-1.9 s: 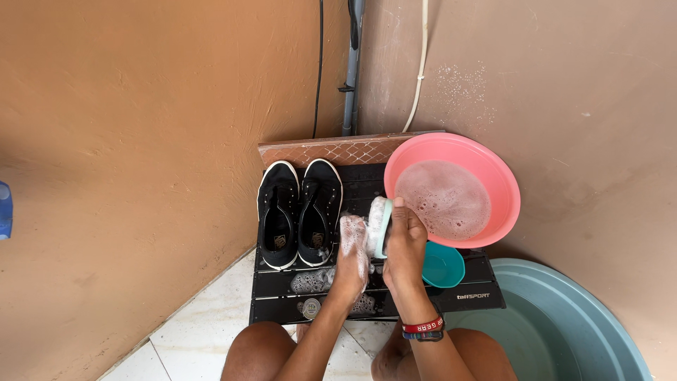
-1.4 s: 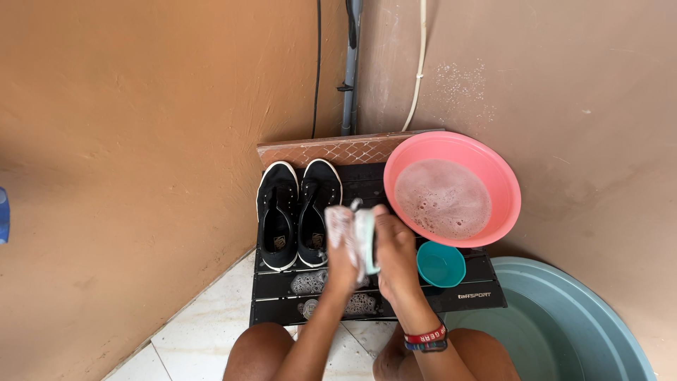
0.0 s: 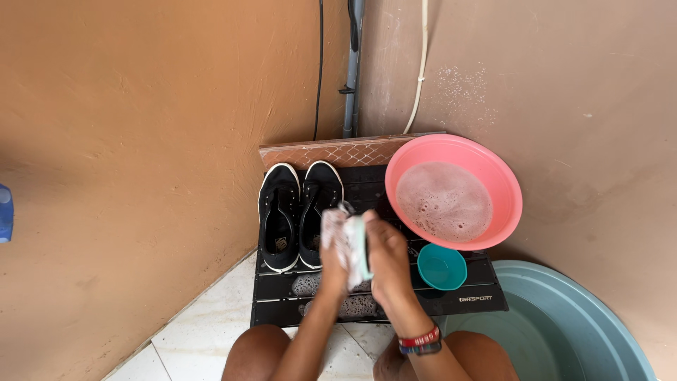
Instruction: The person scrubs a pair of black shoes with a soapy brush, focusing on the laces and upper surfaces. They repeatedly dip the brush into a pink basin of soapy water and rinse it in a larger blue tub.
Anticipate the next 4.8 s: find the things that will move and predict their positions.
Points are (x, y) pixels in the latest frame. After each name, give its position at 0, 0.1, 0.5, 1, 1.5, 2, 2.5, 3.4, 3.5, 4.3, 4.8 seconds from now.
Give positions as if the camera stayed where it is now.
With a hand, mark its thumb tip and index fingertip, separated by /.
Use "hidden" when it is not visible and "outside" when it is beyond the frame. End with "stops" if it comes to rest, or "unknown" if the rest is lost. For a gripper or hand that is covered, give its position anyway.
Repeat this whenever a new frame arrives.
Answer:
mint green scrub brush: (359, 250) (377, 226) (393, 220) (360, 248) (341, 265) (373, 237) (359, 238) (370, 228) (364, 237) (356, 249) (359, 244)
bunch of soapy black shoelaces: (346, 210) (360, 226) (338, 230) (325, 234) (323, 233) (348, 225) hidden hidden hidden (334, 223) (363, 274)
left hand: (336, 218)/(343, 213) (358, 229)/(374, 226) (330, 197)/(339, 199) (302, 199)/(315, 212) (303, 205)/(321, 205) (361, 220)/(349, 200) (345, 215)/(362, 204) (360, 214)/(360, 202) (348, 210)/(356, 198) (330, 209)/(331, 187) (347, 209)/(363, 194)
right hand: (368, 209)/(355, 225) (395, 192)/(379, 209) (419, 194)/(410, 215) (364, 216)/(362, 233) (345, 230)/(335, 243) (363, 220)/(363, 229) (363, 213)/(359, 226) (382, 204)/(377, 219) (366, 211)/(364, 224) (360, 215)/(354, 228) (356, 210)/(352, 229)

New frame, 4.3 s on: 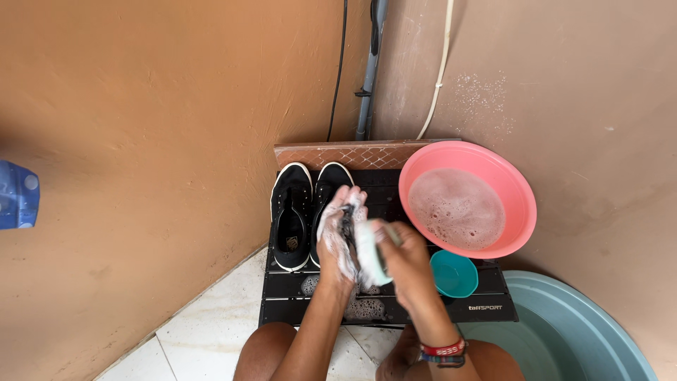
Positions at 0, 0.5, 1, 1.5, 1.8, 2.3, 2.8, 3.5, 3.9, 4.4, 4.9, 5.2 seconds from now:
mint green scrub brush: (371, 253) (375, 248) (383, 236) (398, 227) (370, 251) (365, 261) (387, 231) (386, 235) (361, 237) (388, 219) (390, 218) (372, 233)
bunch of soapy black shoelaces: (348, 225) (377, 279) (366, 250) (357, 227) (360, 224) (365, 220) (371, 215) (331, 228) (341, 227) (370, 231) (342, 230) (345, 227)
left hand: (345, 211)/(346, 190) (364, 212)/(381, 199) (364, 198)/(378, 196) (330, 213)/(356, 205) (356, 222)/(369, 204) (354, 215)/(357, 197) (380, 216)/(370, 205) (313, 202)/(331, 189) (330, 206)/(336, 183) (357, 213)/(370, 202) (340, 215)/(347, 197) (343, 213)/(338, 182)
right hand: (377, 219)/(370, 232) (375, 214)/(369, 232) (394, 207)/(386, 224) (420, 207)/(410, 215) (373, 218)/(369, 236) (364, 226)/(357, 242) (407, 206)/(395, 215) (393, 221)/(392, 227) (345, 243)/(344, 244) (374, 222)/(375, 224) (385, 220)/(382, 234) (353, 256)/(357, 243)

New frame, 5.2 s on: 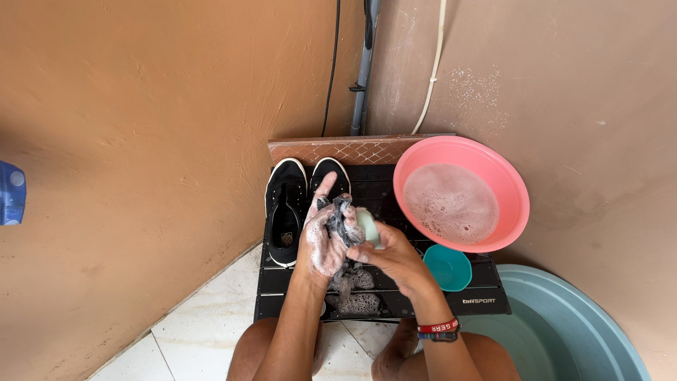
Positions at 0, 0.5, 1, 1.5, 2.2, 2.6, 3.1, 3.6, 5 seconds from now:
mint green scrub brush: (367, 228) (368, 223) (380, 210) (373, 226) (372, 228) (368, 235) (367, 237) (361, 249) (363, 256)
bunch of soapy black shoelaces: (341, 222) (351, 236) (356, 223) hidden hidden (357, 206) (351, 210) (346, 213) (337, 226)
left hand: (338, 209)/(333, 177) (348, 221)/(357, 207) (350, 227)/(349, 203) (354, 207)/(365, 192) (355, 210)/(352, 186) (354, 208)/(358, 184) (351, 207)/(365, 198) (340, 202)/(349, 197) (320, 202)/(333, 191)
right hand: (348, 251)/(352, 238) (351, 237)/(364, 246) (385, 217)/(375, 215) (390, 205)/(376, 215) (393, 206)/(382, 218) (385, 210)/(375, 223) (378, 214)/(371, 227) (366, 222)/(362, 233) (362, 230)/(363, 245)

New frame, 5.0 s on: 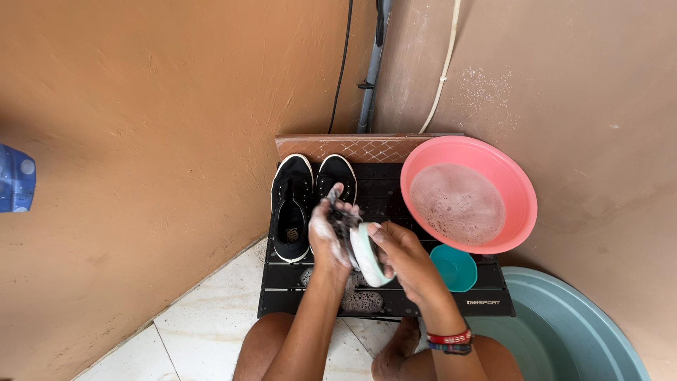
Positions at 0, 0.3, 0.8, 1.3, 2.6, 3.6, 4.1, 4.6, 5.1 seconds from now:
mint green scrub brush: (369, 254) (380, 233) (397, 229) (415, 225) (403, 228) (402, 220) (400, 227) (398, 239) (396, 247)
bunch of soapy black shoelaces: (343, 223) (372, 207) (382, 218) (396, 223) (380, 227) (384, 236) (366, 228) (369, 249) (364, 251)
left hand: (327, 199)/(340, 188) (365, 214)/(370, 214) (378, 232)/(373, 195) (395, 238)/(400, 226) (389, 228)/(389, 214) (382, 233)/(383, 221) (362, 216)/(364, 207) (359, 263)/(360, 258) (353, 298)/(355, 260)
right hand: (369, 229)/(369, 243) (394, 212)/(385, 228) (414, 202)/(403, 217) (433, 199)/(415, 208) (425, 206)/(411, 205) (426, 198)/(411, 197) (405, 216)/(402, 225) (401, 244)/(401, 242) (400, 251)/(403, 234)

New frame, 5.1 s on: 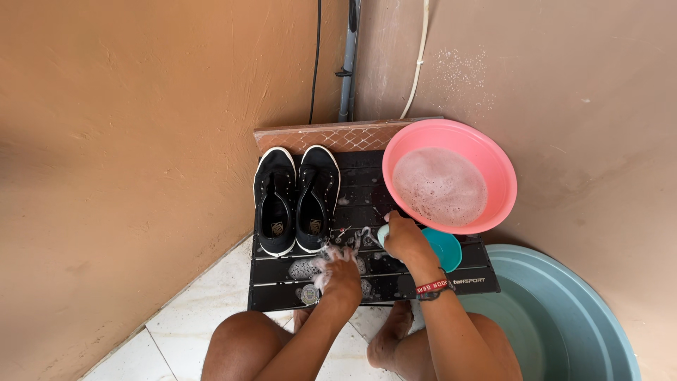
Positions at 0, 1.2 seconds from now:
bunch of soapy black shoelaces: (352, 241) (374, 210)
left hand: (344, 288)/(344, 250) (366, 211)/(360, 192)
right hand: (388, 239)/(390, 221) (387, 189)/(381, 193)

